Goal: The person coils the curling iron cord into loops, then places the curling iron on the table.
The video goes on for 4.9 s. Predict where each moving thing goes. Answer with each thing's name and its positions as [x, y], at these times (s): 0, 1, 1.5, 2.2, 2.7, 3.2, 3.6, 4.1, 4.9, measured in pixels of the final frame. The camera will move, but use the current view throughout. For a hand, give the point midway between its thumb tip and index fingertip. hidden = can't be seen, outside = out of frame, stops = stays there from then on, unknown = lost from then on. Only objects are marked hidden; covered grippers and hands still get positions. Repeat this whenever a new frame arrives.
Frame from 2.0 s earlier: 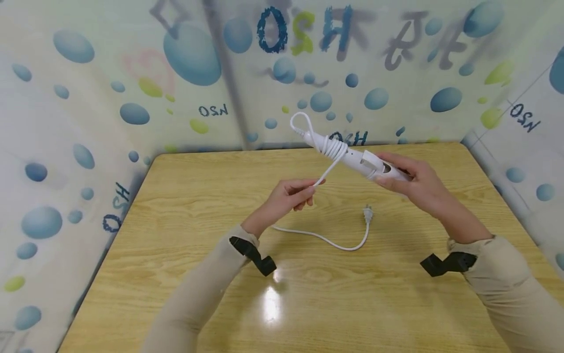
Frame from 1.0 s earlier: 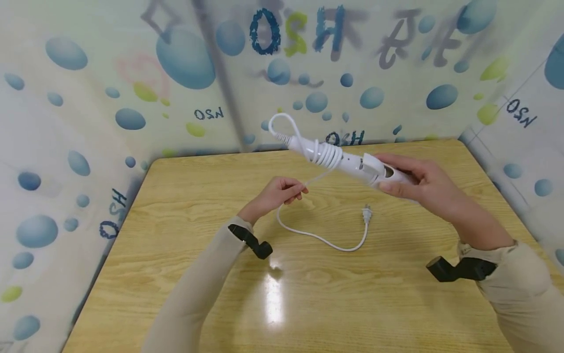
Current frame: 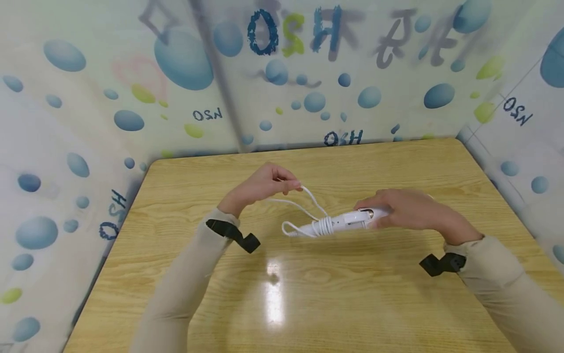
white curling iron with cord: [340, 224] [336, 196] [345, 158] [347, 156] [369, 136] [352, 170] [343, 229] [348, 209] [336, 197]
left hand: [295, 186] [310, 177] [311, 193] [312, 194] [297, 187] [300, 179] [306, 182] [310, 178] [325, 181]
right hand: [358, 217] [344, 196] [360, 164] [363, 161] [386, 144] [370, 172] [362, 218] [367, 206] [348, 197]

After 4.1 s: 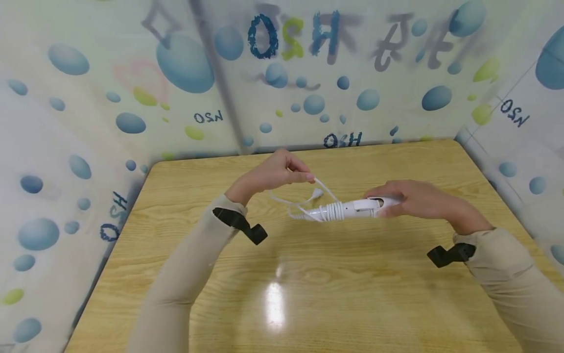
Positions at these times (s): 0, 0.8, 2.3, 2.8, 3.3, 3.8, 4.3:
white curling iron with cord: [347, 210] [335, 198] [354, 151] [344, 170] [335, 222] [336, 233] [336, 212]
left hand: [309, 179] [325, 182] [305, 191] [304, 186] [303, 193] [300, 193] [309, 190]
right hand: [366, 206] [347, 198] [369, 155] [358, 172] [353, 214] [351, 225] [350, 210]

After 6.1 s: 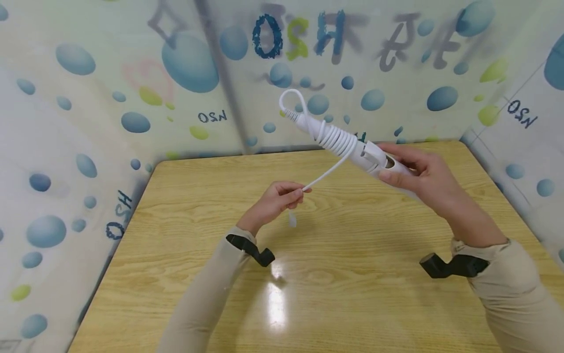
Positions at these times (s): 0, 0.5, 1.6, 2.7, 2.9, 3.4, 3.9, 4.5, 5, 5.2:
white curling iron with cord: [359, 153] [340, 193] [341, 206] [340, 166] [340, 171] [339, 191] [340, 202] [335, 221] [331, 210] [330, 202]
left hand: [303, 191] [300, 186] [317, 176] [318, 191] [319, 190] [313, 201] [302, 208] [309, 193] [312, 188] [314, 187]
right hand: [373, 159] [358, 192] [349, 206] [351, 167] [352, 170] [353, 187] [357, 195] [347, 215] [339, 207] [339, 199]

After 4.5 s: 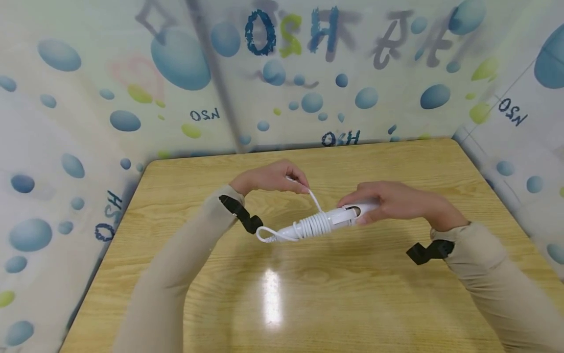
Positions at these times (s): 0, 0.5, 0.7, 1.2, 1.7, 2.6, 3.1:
white curling iron with cord: [330, 221] [325, 210] [324, 201] [322, 189] [318, 185] [318, 208] [318, 213]
left hand: [303, 192] [307, 187] [308, 186] [308, 187] [311, 195] [300, 205] [296, 206]
right hand: [342, 214] [334, 206] [333, 198] [330, 188] [325, 186] [326, 203] [325, 207]

